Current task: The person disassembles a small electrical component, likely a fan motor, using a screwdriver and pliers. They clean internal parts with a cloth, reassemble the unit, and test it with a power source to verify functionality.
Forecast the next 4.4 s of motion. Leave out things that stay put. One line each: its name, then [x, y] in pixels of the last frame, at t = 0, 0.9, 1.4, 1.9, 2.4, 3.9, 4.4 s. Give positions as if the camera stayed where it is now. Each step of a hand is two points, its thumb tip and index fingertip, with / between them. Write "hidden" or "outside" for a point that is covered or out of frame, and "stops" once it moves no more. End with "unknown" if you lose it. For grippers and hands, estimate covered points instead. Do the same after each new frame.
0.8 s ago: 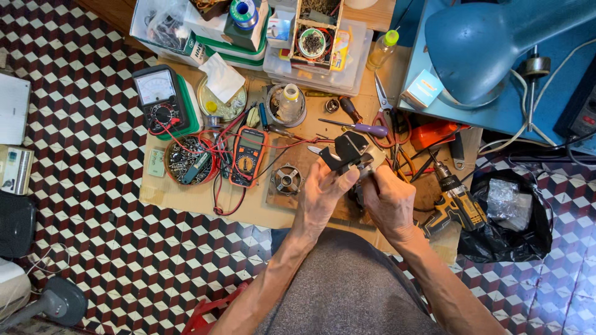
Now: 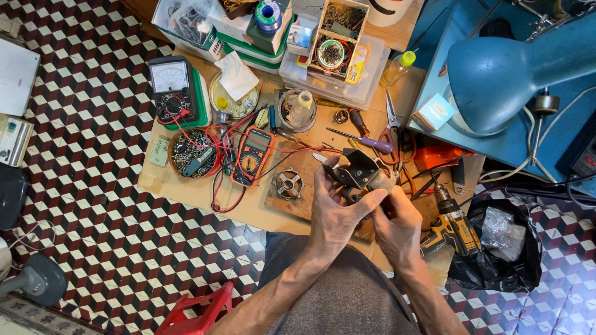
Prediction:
round metal fan motor housing: [359, 173] [349, 174] [347, 171] [344, 175] [337, 179] [173, 147] [166, 137]
thin metal rod tool: [241, 122] [241, 122] [241, 122] [241, 122] [241, 122] [227, 105] [238, 94]
left hand: [379, 196]/[343, 159] [367, 192]/[332, 161] [361, 189]/[327, 156] [346, 186]/[324, 155] [330, 183]/[315, 153] [143, 147]/[181, 143] [136, 136]/[177, 138]
right hand: [374, 197]/[376, 193] [370, 195]/[372, 193] [362, 195]/[366, 190] [362, 191]/[358, 201] [359, 195]/[349, 204] [239, 105]/[248, 98] [255, 110]/[252, 101]

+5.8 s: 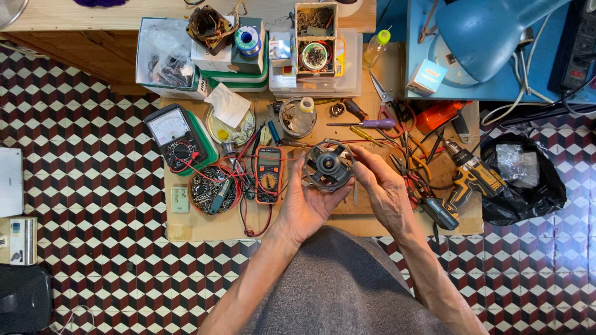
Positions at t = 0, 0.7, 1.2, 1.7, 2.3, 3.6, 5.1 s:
round metal fan motor housing: [328, 166] [385, 154] [335, 154] [357, 149] [342, 143] [341, 144] [337, 146]
small black flashlight: [385, 179] [385, 179] [382, 181] [395, 135] [383, 126] [364, 144] [360, 148]
left hand: [298, 157]/[334, 161] [356, 141]/[385, 148] [304, 147]/[344, 152] [324, 136]/[369, 151] [310, 136]/[358, 148] [310, 137]/[352, 140] [305, 139]/[348, 142]
right hand: [359, 169]/[356, 148] [428, 164]/[431, 140] [374, 185]/[388, 170] [412, 123]/[399, 124] [397, 115]/[391, 114] [368, 128]/[358, 131] [362, 134]/[353, 135]

